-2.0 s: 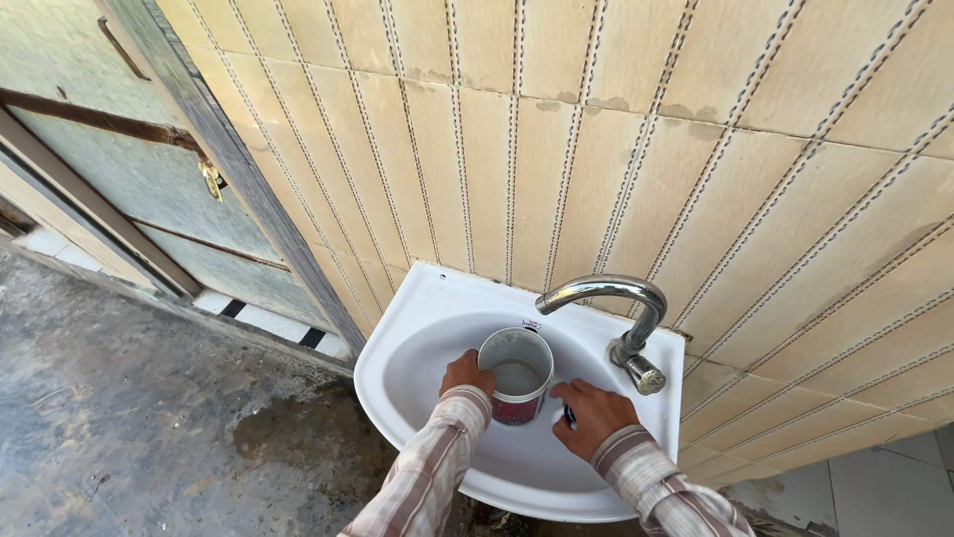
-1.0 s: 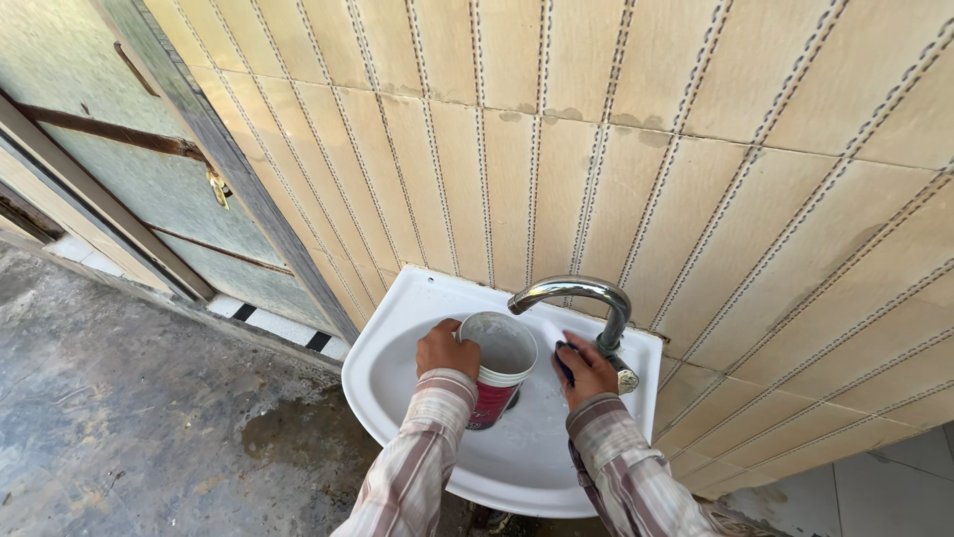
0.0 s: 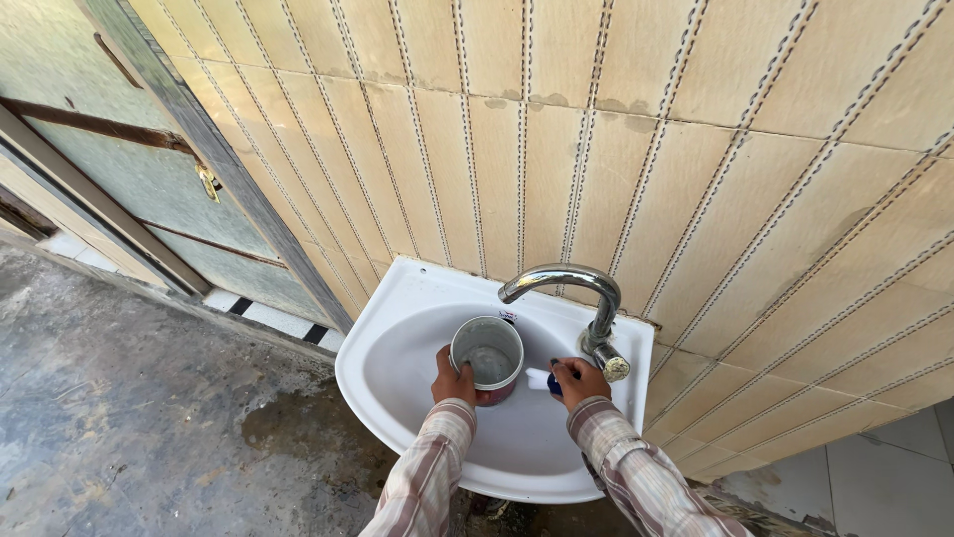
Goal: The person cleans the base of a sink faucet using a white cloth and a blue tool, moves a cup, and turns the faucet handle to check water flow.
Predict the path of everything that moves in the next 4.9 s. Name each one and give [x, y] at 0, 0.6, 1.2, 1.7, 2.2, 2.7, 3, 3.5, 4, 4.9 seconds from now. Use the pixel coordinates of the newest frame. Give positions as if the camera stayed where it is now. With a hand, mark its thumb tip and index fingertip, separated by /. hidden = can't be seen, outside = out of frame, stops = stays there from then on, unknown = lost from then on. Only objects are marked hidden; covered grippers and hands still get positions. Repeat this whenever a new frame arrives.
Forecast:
small white and maroon plastic cup: [487, 359] [485, 357] [457, 347] [489, 367] [477, 359] [482, 358] [493, 369] stops
blue and white cleaning brush: [547, 382] [534, 391] [539, 371] [547, 373] [540, 388] [543, 362] [547, 357] [567, 355] [574, 359] [641, 323]
left hand: [464, 366]/[456, 345] [462, 370]/[452, 357] [428, 356]/[430, 335] [464, 354]/[456, 341] [449, 359]/[443, 344] [451, 349]/[430, 340] [461, 334]/[472, 334] [483, 338]/[491, 333] [476, 319]/[473, 320] [620, 247]/[605, 250]
right hand: [553, 363]/[551, 367] [532, 397]/[539, 388] [535, 379]/[533, 365] [544, 376]/[541, 364] [538, 397]/[538, 375] [543, 370]/[539, 351] [546, 367]/[544, 346] [566, 366]/[564, 337] [569, 366]/[567, 339] [640, 332]/[637, 313]

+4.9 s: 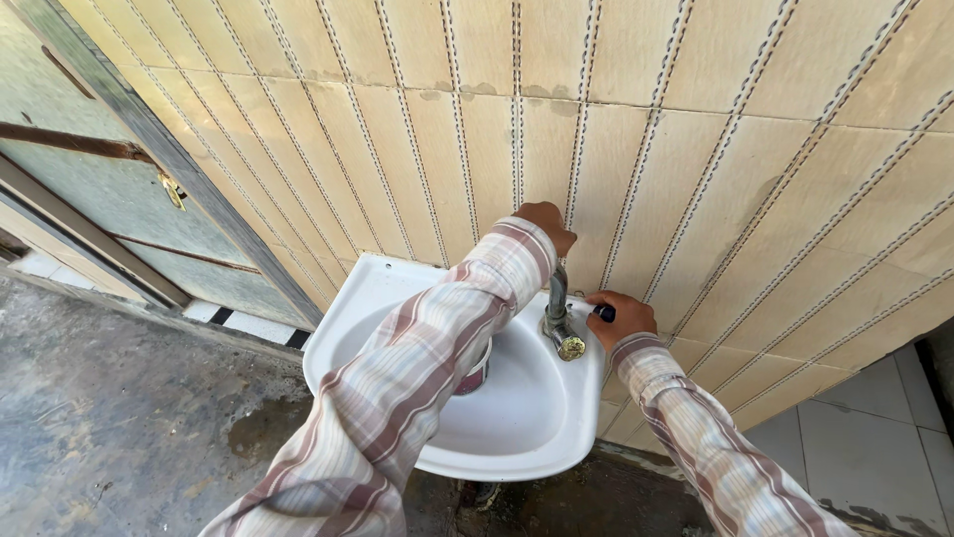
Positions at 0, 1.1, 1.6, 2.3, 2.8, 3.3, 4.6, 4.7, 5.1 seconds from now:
blue and white cleaning brush: [593, 309] [579, 322] [587, 317] [591, 316] [587, 328] [599, 314] [599, 327] [601, 330] [591, 332]
left hand: [566, 237]/[553, 240] [534, 242]/[539, 251] stops
right hand: [592, 317]/[590, 299] [588, 338]/[573, 329] [588, 329]/[577, 317] [581, 320]/[573, 297] [584, 336]/[575, 321] [592, 321]/[582, 300] [583, 328]/[578, 313] [592, 337]/[585, 320] [587, 338]/[582, 305]

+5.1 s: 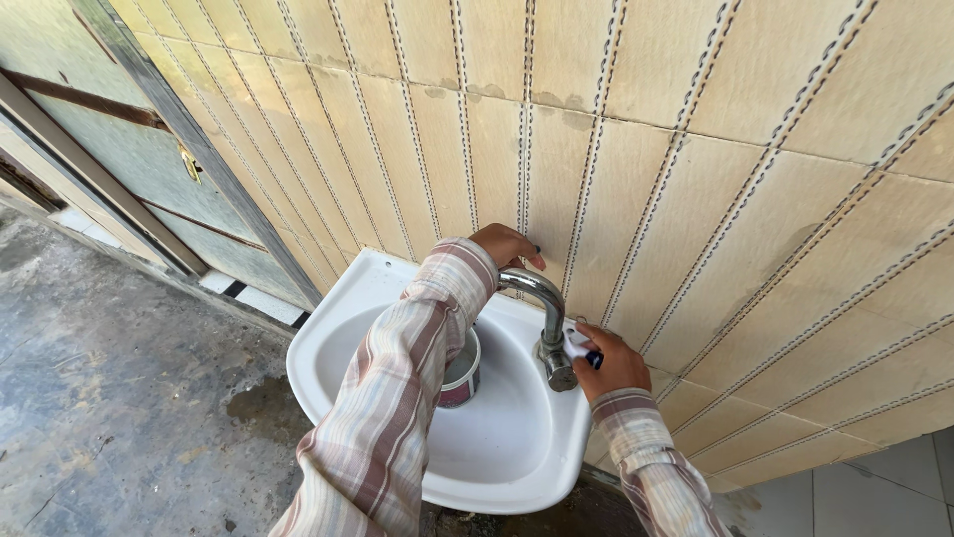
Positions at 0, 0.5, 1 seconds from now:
right hand: [581, 359]/[580, 324] [581, 341]/[577, 320] [574, 339]/[573, 316]

